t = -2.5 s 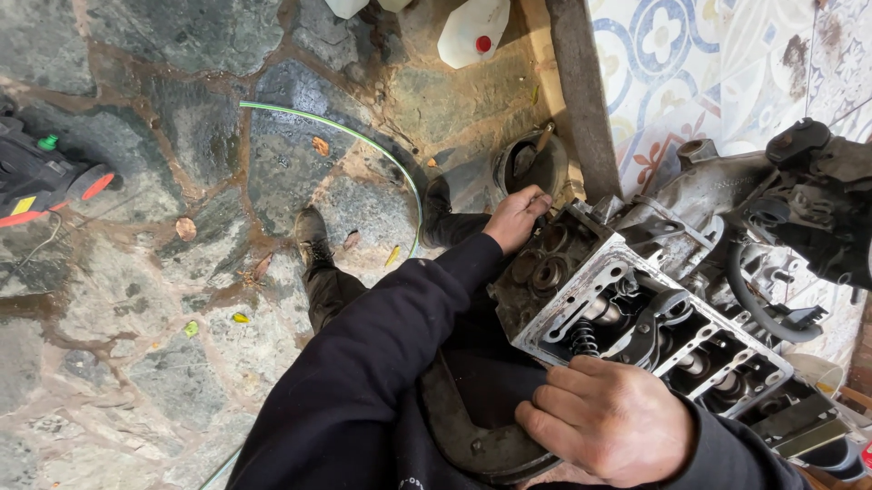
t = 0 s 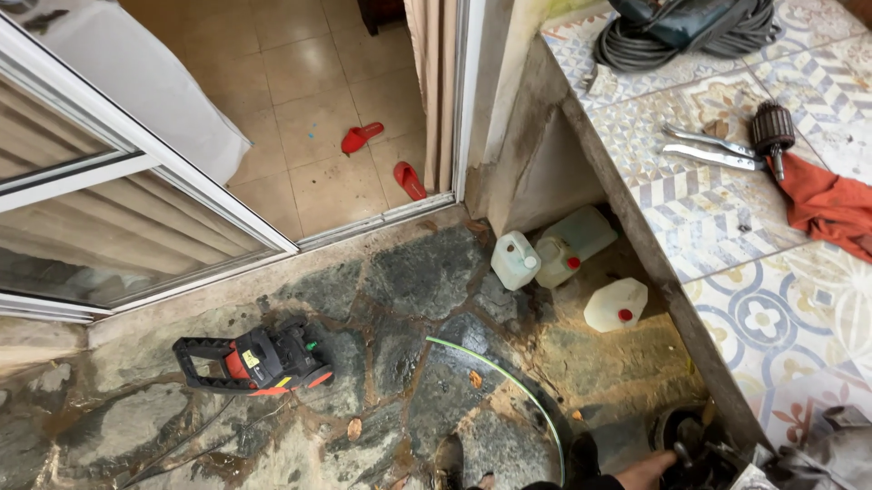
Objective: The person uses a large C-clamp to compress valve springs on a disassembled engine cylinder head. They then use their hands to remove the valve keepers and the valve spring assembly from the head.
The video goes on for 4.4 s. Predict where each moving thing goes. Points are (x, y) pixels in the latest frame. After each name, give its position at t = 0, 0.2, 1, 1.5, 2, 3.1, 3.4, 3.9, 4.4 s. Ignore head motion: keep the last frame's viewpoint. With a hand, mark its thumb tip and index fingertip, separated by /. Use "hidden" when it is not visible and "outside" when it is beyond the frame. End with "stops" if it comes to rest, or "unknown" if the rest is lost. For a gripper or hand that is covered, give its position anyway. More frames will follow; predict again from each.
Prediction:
left hand: outside (673, 486)/(673, 458) (636, 460)/(656, 409) (631, 454)/(649, 406) (630, 451)/(642, 408) (636, 456)/(630, 413) (634, 459)/(621, 411) (631, 460)/(627, 408) (629, 457)/(597, 428)

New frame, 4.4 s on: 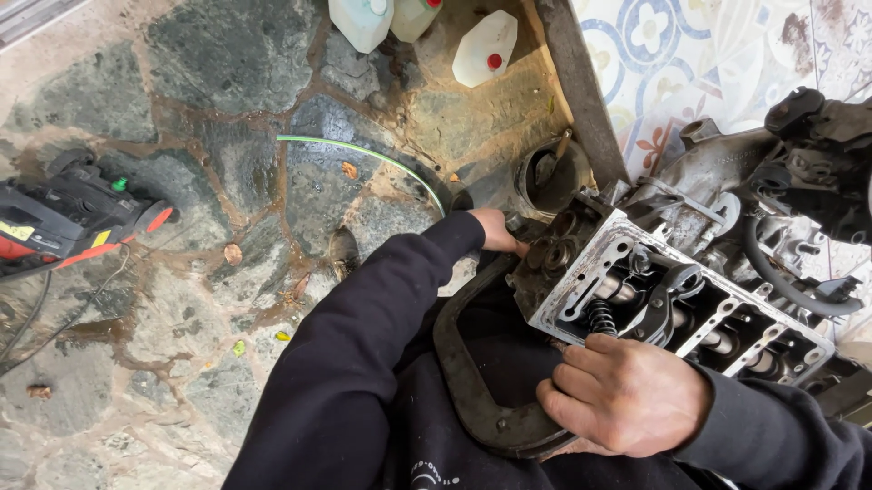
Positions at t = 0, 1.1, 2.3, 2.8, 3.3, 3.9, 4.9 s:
large C-clamp valve spring compressor: (512, 430) (511, 428) (537, 437) (528, 430) (522, 422) (520, 415) (514, 420)
left hand: (528, 255)/(496, 231) (628, 242)/(621, 243) (649, 230)/(651, 225) (633, 230)/(637, 227) (631, 226)/(633, 226) (548, 169)/(544, 158) (631, 240)/(642, 227)
right hand: (564, 440)/(548, 385) (565, 423)/(552, 383) (582, 460)/(578, 390) (570, 455)/(566, 382) (561, 450)/(561, 379) (563, 446)/(558, 374) (555, 451)/(554, 383)

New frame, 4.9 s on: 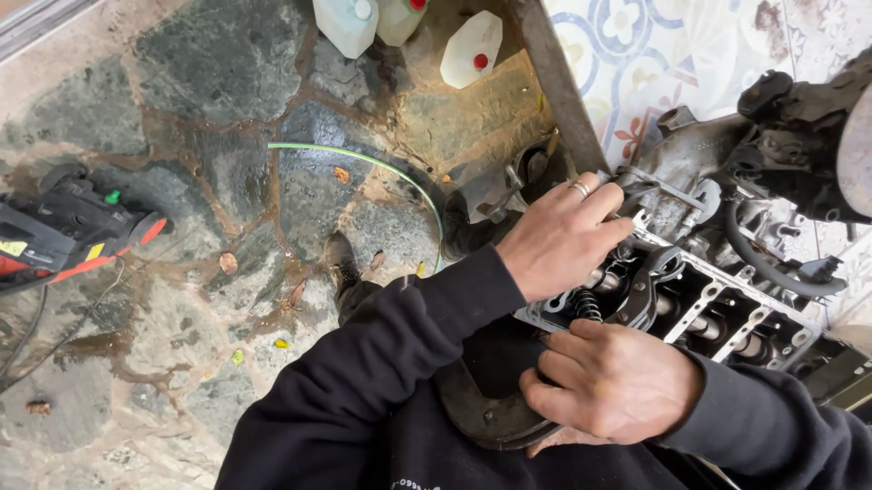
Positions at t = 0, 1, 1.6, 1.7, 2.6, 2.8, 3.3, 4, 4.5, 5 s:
large C-clamp valve spring compressor: (500, 421) (526, 441) (509, 438) (511, 440) (509, 439) (515, 441) (495, 445) (515, 446) (522, 447) (495, 446)
left hand: (611, 239)/(622, 226) (626, 72)/(628, 46) (505, 162)/(478, 161) (512, 165)/(487, 169) (483, 230)/(486, 215) (452, 241)/(454, 226) (500, 201)/(492, 182) (527, 244)/(552, 222) (539, 259)/(558, 238) (492, 229)/(465, 222)
right hand: (541, 450)/(538, 382) (569, 469)/(560, 393) (552, 468)/(546, 393) (549, 470)/(544, 393) (538, 464)/(526, 384) (540, 465)/(526, 386) (537, 469)/(526, 391) (549, 471)/(536, 393) (544, 474)/(527, 396) (545, 476)/(526, 399)

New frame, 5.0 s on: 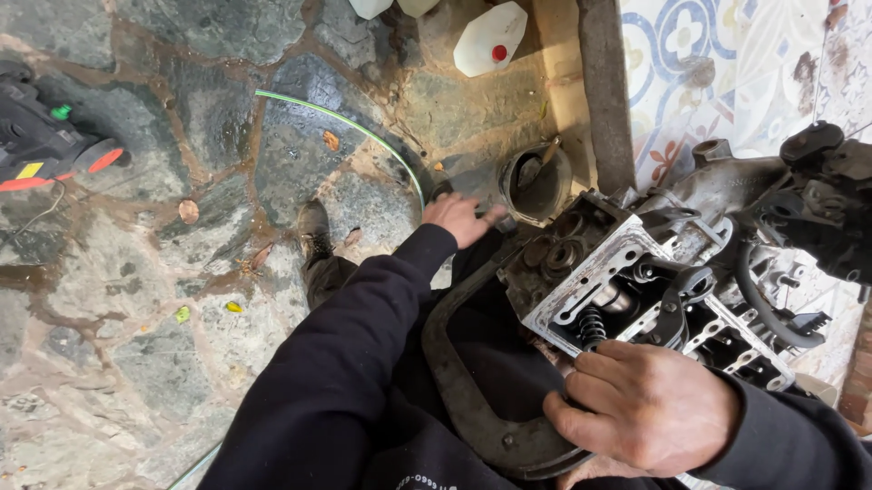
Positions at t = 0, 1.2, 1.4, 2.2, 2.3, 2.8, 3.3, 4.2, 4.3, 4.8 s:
large C-clamp valve spring compressor: (518, 445) (499, 438) (497, 438) (494, 439) (497, 441) (495, 436) (496, 441) (510, 456) (510, 454) (507, 445)
left hand: (502, 221)/(472, 209) (526, 208)/(518, 189) (527, 203)/(519, 182) (542, 202)/(532, 181) (549, 195)/(533, 184) (553, 194)/(532, 203) (555, 196)/(535, 208) (552, 197)/(527, 216) stops
right hand: (570, 482)/(556, 400) (550, 478)/(541, 397) (550, 477)/(543, 398) (537, 475)/(533, 395) (537, 474)/(533, 393) (545, 410)/(531, 380) (553, 417)/(524, 376) (702, 359)/(730, 335) (697, 334)/(711, 328) (590, 320)/(626, 281)

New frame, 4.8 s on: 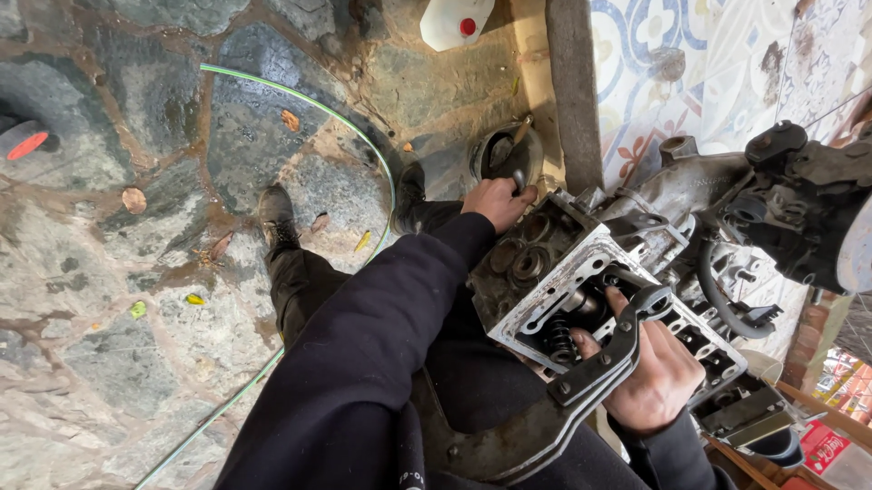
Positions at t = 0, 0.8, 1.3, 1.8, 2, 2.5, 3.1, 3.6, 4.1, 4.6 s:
left hand: (536, 189)/(509, 206) (535, 188)/(508, 210) (536, 189)/(510, 207) (523, 220)/(519, 193) (514, 230)/(517, 188) (505, 241)/(520, 188) stops
right hand: (578, 333)/(616, 292) (566, 345)/(616, 289) (570, 341)/(617, 290) (575, 338)/(620, 293) (579, 335)/(622, 292) (580, 335)/(624, 292) (533, 487)/(535, 393) (524, 480)/(540, 397) stops

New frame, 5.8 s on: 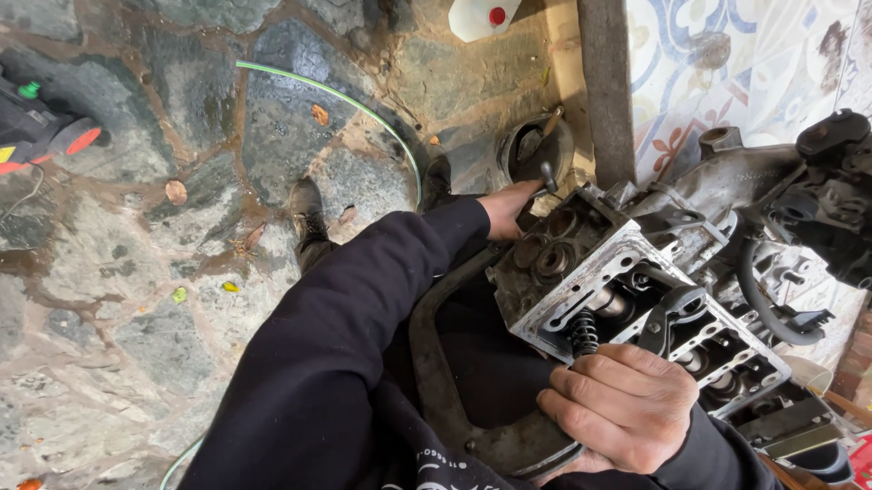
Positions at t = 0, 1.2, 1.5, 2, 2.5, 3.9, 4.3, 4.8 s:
left hand: (524, 238)/(543, 181) (522, 238)/(532, 172) (520, 232)/(529, 172) (526, 231)/(533, 170) (519, 230)/(531, 172) (559, 163)/(533, 203) (561, 176)/(533, 201) (564, 182)/(534, 205)

